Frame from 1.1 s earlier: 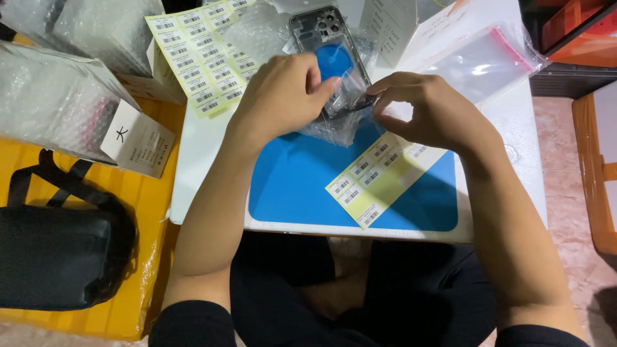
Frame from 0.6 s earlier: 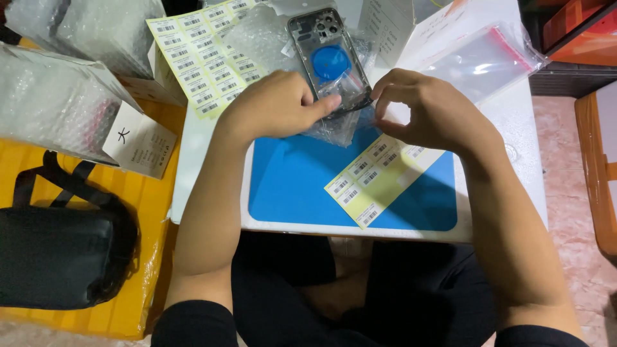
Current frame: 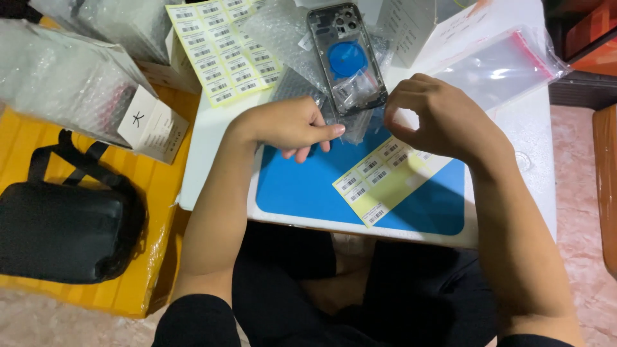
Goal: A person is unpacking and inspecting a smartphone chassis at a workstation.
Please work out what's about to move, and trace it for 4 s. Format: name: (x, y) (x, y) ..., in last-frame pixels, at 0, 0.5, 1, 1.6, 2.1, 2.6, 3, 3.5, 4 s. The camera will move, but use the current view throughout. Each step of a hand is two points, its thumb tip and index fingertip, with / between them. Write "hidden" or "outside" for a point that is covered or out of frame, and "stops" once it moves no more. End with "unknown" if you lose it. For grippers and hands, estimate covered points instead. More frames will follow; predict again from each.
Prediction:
small piece of clear tape: hidden (349, 130) (342, 131) (342, 128) (341, 129) (342, 129) (370, 122) (424, 85) hidden
left hand: (344, 129)/(323, 157) (343, 136)/(342, 140) (339, 141)/(347, 138) (333, 133)/(345, 129) (331, 129)/(341, 128) (330, 128)/(339, 130) (331, 123)/(333, 137) (326, 122)/(330, 134) (326, 118)/(333, 132)
right hand: (389, 122)/(389, 123) (370, 135)/(370, 126) (350, 137)/(346, 128) (350, 136)/(349, 130) (348, 136)/(347, 130) (351, 138)/(352, 131) (367, 130)/(370, 126) (422, 88)/(431, 89) (484, 46)/(491, 46)

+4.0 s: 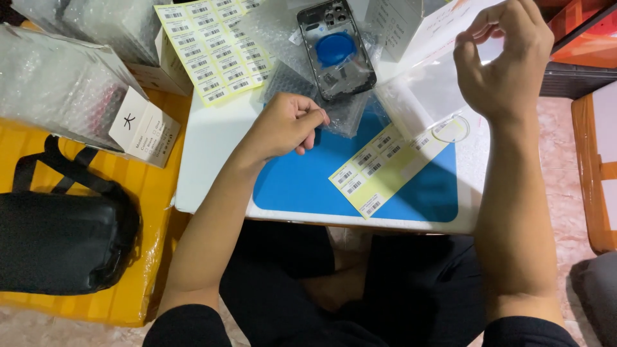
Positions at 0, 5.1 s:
left hand: (321, 114)/(329, 127) (321, 120)/(320, 137)
right hand: (471, 37)/(477, 36) (556, 36)/(553, 53)

